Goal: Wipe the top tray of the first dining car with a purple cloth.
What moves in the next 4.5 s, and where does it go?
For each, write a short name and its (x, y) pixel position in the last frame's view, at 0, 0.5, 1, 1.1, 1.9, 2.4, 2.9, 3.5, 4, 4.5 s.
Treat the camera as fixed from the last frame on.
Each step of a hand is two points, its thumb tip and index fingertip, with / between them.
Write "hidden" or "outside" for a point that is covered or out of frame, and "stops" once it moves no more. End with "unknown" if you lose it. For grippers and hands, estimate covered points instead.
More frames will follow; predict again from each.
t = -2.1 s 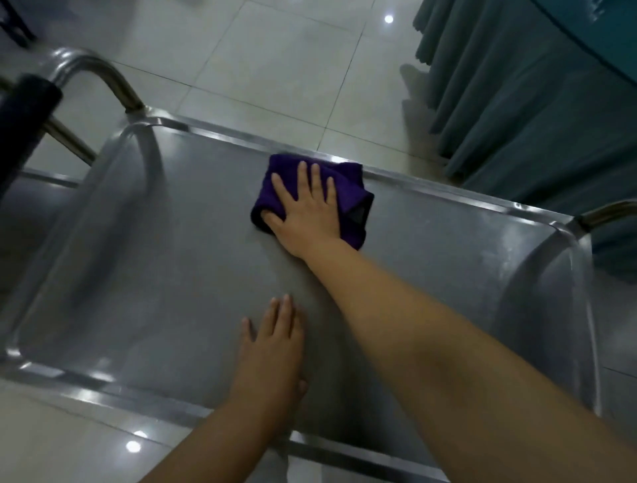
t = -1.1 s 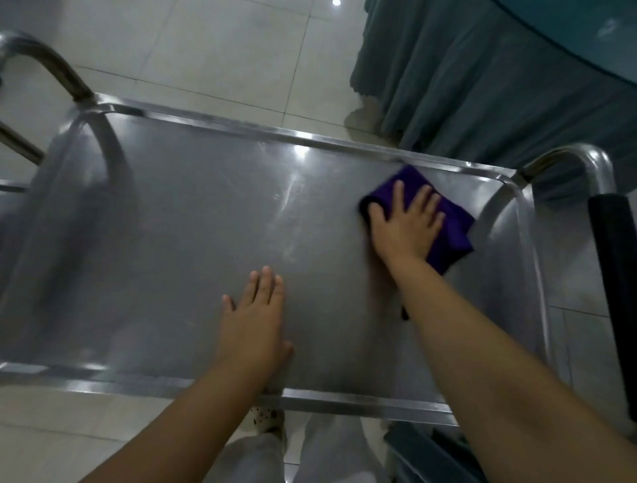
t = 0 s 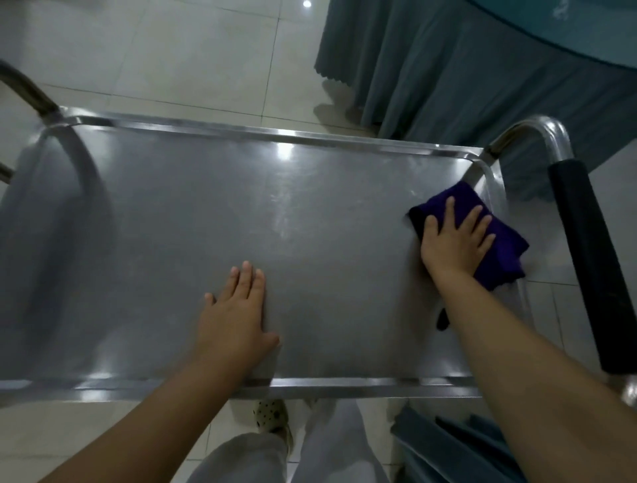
purple cloth: (468, 235) (239, 234) (450, 232) (489, 247) (274, 269) (500, 287) (356, 312) (262, 333) (497, 341) (253, 372)
left hand: (284, 323)/(256, 258) (249, 365)/(231, 311) (258, 369)/(237, 312) (255, 367)/(237, 314) (273, 378)/(237, 314) (276, 385)/(237, 321) (247, 391)/(214, 335) (154, 449)/(126, 405) (188, 453)/(177, 401) outside/(94, 449)
right hand: (431, 218)/(454, 198) (195, 252)/(196, 214) (413, 231)/(424, 203) (450, 238)/(466, 215) (236, 290)/(232, 251) (464, 284)/(477, 252) (311, 306)/(334, 270) (222, 361)/(215, 317) (463, 331)/(481, 301) (202, 381)/(221, 335)

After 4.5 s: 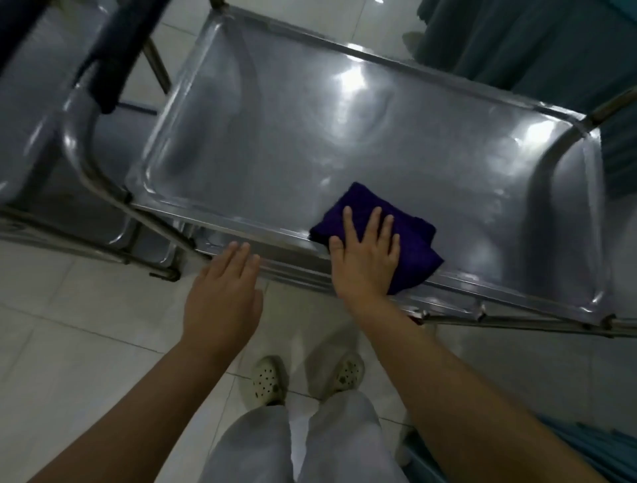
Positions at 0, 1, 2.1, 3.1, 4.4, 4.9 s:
purple cloth: (377, 237) (373, 243) (565, 303) (521, 114) (380, 61) (259, 20)
left hand: (253, 298)/(249, 262) (279, 310)/(276, 275) (467, 276)/(458, 233) (418, 165)/(404, 113) (284, 98)/(285, 68) (150, 57)/(169, 49)
right hand: (336, 234)/(353, 205) (338, 274)/(344, 219) (538, 309)/(549, 277) (494, 103)/(520, 86) (354, 42)/(368, 52) (225, 8)/outside

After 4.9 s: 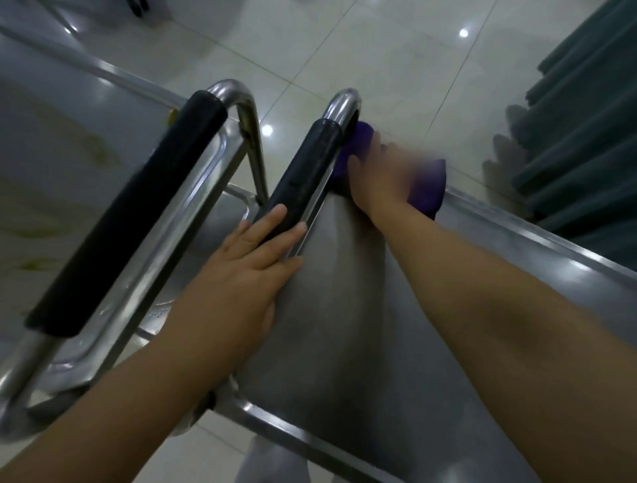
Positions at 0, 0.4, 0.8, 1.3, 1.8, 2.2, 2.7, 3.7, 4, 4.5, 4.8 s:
purple cloth: (390, 172) (362, 231) (301, 368) (438, 474) outside outside outside (602, 434) outside (411, 387) (482, 312)
left hand: (281, 286)/(301, 263) (285, 291)/(307, 277) (289, 295)/(301, 279) (383, 456)/(389, 428) outside outside outside outside/(503, 471) outside/(516, 475) outside/(333, 406) (309, 462)/(290, 392)
right hand: (355, 159)/(379, 136) (310, 242)/(326, 198) (247, 412)/(249, 347) outside outside outside outside (561, 454)/(569, 394) outside (365, 421)/(376, 358) (438, 317)/(456, 274)

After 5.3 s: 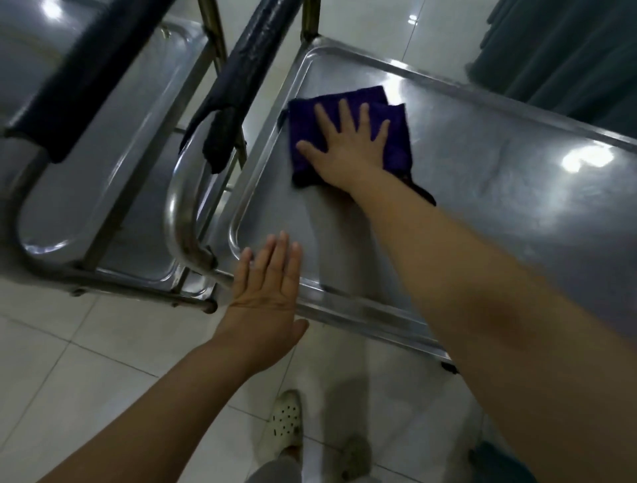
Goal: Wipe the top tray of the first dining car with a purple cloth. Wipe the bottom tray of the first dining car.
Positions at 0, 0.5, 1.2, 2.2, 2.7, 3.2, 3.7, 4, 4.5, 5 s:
purple cloth: (350, 137) (427, 274) (439, 386) (357, 321) (423, 357) (316, 302) (376, 299) (290, 264) (402, 278) (325, 248)
left hand: (304, 316)/(288, 246) (312, 332)/(298, 276) (312, 378)/(296, 335) (282, 329)/(285, 307) (284, 329)/(289, 306) (267, 321)/(269, 299) (265, 317)/(271, 303) (265, 320)/(272, 305) (275, 318)/(274, 315) (271, 314)/(272, 317)
right hand: (300, 144)/(321, 107) (388, 291)/(386, 247) (422, 392)/(422, 372) (335, 328)/(342, 311) (395, 349)/(409, 334) (293, 303)/(295, 277) (349, 286)/(363, 266) (261, 264)/(271, 239) (379, 265)/(395, 249) (300, 242)/(315, 222)

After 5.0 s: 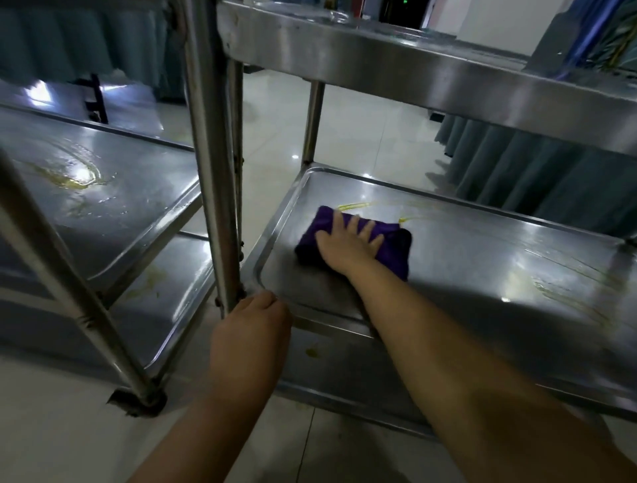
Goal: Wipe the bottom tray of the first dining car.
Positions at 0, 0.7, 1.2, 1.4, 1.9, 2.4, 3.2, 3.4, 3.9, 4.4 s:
purple cloth: (354, 244) (498, 258) (441, 277) (387, 290) outside (533, 378) outside outside outside (609, 327)
left hand: (282, 336)/(286, 333) (338, 343)/(337, 328) (346, 330)/(337, 323) (351, 334)/(337, 329) (357, 339)/(349, 330) (365, 344)/(356, 340) (486, 372)/(464, 351) (562, 352)/(548, 311) (566, 359)/(524, 322) (549, 354)/(510, 339)
right hand: (320, 233)/(337, 212) (465, 245)/(474, 228) (402, 265)/(412, 241) (348, 291)/(348, 257) (596, 351)/(599, 324) (485, 387)/(472, 341) outside outside outside (570, 312)/(572, 287)

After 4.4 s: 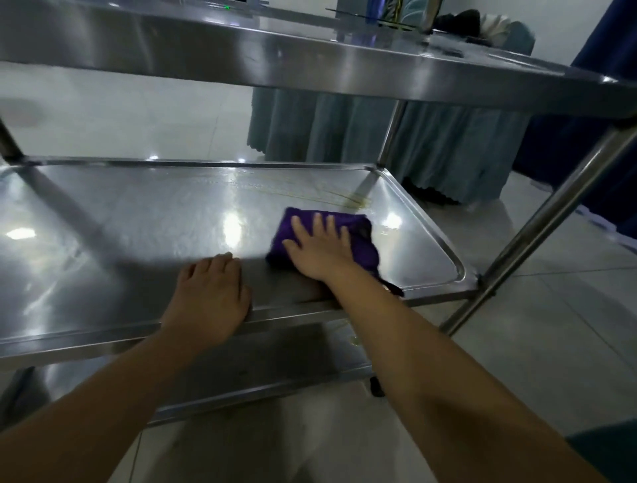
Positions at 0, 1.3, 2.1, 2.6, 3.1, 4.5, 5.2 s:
purple cloth: (324, 242) (266, 207) (294, 225) (415, 273) (387, 200) (359, 254) (318, 207)
left hand: (244, 289)/(229, 286) (245, 282)/(236, 261) (240, 282)/(234, 269) (261, 295)/(233, 279) (260, 295)/(237, 274) (262, 288)/(240, 269) (262, 288)/(243, 265)
right hand: (287, 240)/(296, 216) (234, 211)/(235, 192) (261, 231)/(263, 207) (388, 276)/(392, 249) (362, 198)/(370, 186) (332, 270)/(325, 239) (289, 214)/(290, 193)

